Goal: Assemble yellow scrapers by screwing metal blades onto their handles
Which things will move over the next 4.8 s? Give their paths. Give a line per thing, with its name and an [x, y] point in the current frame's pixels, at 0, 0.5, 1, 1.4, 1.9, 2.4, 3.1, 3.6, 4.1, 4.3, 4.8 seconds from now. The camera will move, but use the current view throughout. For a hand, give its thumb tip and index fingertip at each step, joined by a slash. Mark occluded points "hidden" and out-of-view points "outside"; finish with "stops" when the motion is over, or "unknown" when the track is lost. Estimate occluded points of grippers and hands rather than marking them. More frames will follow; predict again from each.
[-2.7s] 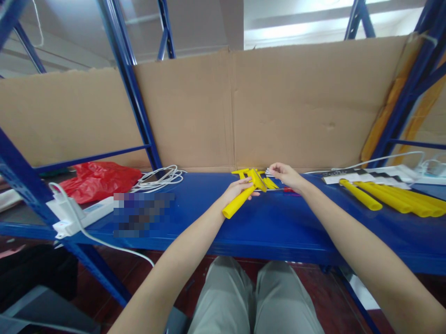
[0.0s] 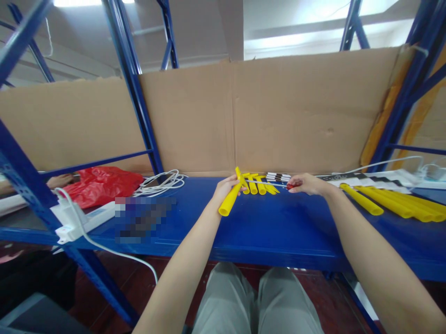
red-handled screwdriver: [281, 186] [279, 182] [279, 182] [279, 183] [279, 182] [279, 182] [270, 181] stops
left hand: [241, 181]/[240, 172] [244, 182]/[244, 173] [243, 184]/[244, 174] [243, 184]/[244, 174] [243, 183]/[244, 174] [244, 184]/[245, 175] [235, 185]/[236, 176] stops
right hand: [287, 193]/[289, 190] [285, 190]/[288, 186] [285, 189]/[288, 186] [285, 190]/[288, 186] [285, 189]/[289, 186] [285, 188]/[288, 185] [280, 187]/[282, 184] [276, 187]/[278, 187] stops

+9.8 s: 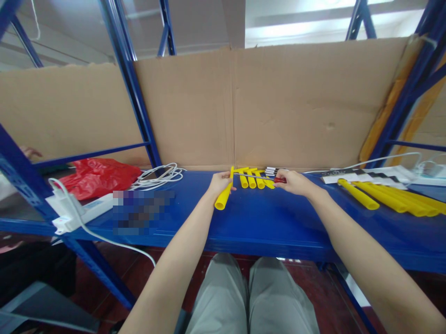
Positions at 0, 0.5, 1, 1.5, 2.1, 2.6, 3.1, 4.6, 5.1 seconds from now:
yellow scraper: [226, 192] [226, 192] [228, 195] [230, 197] [230, 197] [230, 197] [230, 197] [228, 185] [220, 176]
red-handled screwdriver: [268, 178] [274, 185] [286, 194] stops
black and white card sleeve: [274, 169] [274, 169] [274, 169] [274, 169] [272, 167] [276, 162] [284, 151] [262, 163] [251, 175]
left hand: [233, 181]/[234, 172] [230, 177]/[228, 169] [231, 183]/[228, 172] [227, 181]/[224, 174] [216, 179]/[222, 176] [216, 180]/[222, 176] [215, 180]/[221, 177] [228, 175]/[230, 172] [219, 171]/[220, 170]
right hand: [275, 183]/[277, 183] [278, 192]/[283, 190] [297, 200]/[297, 197] [293, 184]/[290, 183] [277, 169]/[287, 169] [286, 165]/[293, 162] [300, 151]/[301, 149] [271, 166]/[273, 165] [260, 175]/[262, 174]

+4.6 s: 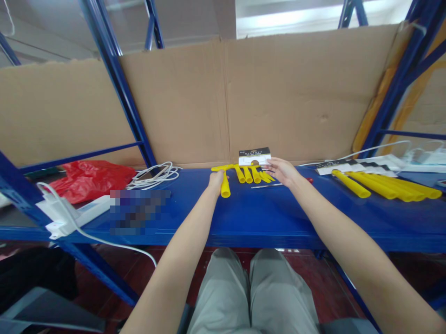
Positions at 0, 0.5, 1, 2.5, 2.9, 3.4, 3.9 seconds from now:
yellow scraper: [224, 181] [215, 173] [213, 168] [261, 187] stops
black and white card sleeve: [254, 157] [244, 170] [240, 169] [245, 164] [247, 163] [245, 167] [239, 168]
left hand: [223, 171]/[225, 169] [215, 168]/[216, 166] [226, 167]/[227, 165] [232, 168]/[240, 167] [232, 160]/[239, 161] [240, 171]/[240, 168] [236, 172]/[234, 167]
right hand: [266, 161]/[268, 159] [255, 170]/[257, 169] [251, 171]/[252, 171] [254, 166]/[258, 167] [258, 164]/[259, 165] [257, 164]/[259, 164] [246, 181]/[247, 167]

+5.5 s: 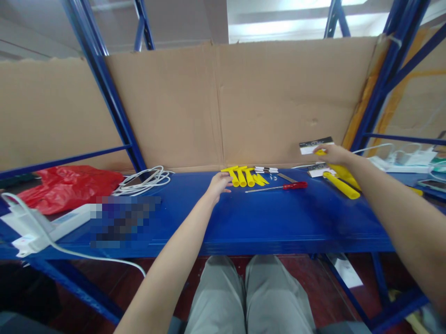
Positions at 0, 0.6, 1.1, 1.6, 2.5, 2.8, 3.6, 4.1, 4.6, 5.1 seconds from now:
yellow scraper: [326, 156] [344, 174] [345, 178] [346, 179] [349, 182] stops
black and white card sleeve: [316, 146] [330, 168] stops
yellow scraper: [233, 177] [233, 177] [233, 177] [233, 177] [230, 178] [224, 179] [217, 182] [215, 184] [219, 187] [217, 189]
left hand: [232, 178]/[231, 174] [231, 178]/[231, 174] [231, 178]/[232, 173] [233, 182]/[234, 179] [231, 186]/[231, 181] [224, 186]/[224, 182] [215, 183]/[208, 181] [218, 188]/[224, 177] [223, 186]/[224, 181] [230, 188]/[231, 182]
right hand: [318, 158]/[313, 154] [341, 176]/[335, 174] [335, 174]/[334, 172] unknown

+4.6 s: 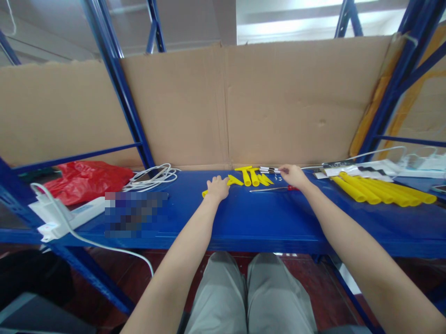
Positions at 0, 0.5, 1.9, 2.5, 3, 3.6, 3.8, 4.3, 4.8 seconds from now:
metal blade: hidden hidden [291, 178] hidden hidden [290, 173] [290, 170] [279, 167] [259, 165]
left hand: [228, 185]/[229, 179] [235, 187]/[236, 181] [230, 186]/[231, 184] [237, 187]/[237, 188] stops
right hand: [281, 172]/[276, 171] [282, 171]/[276, 171] [293, 179]/[296, 180] unknown

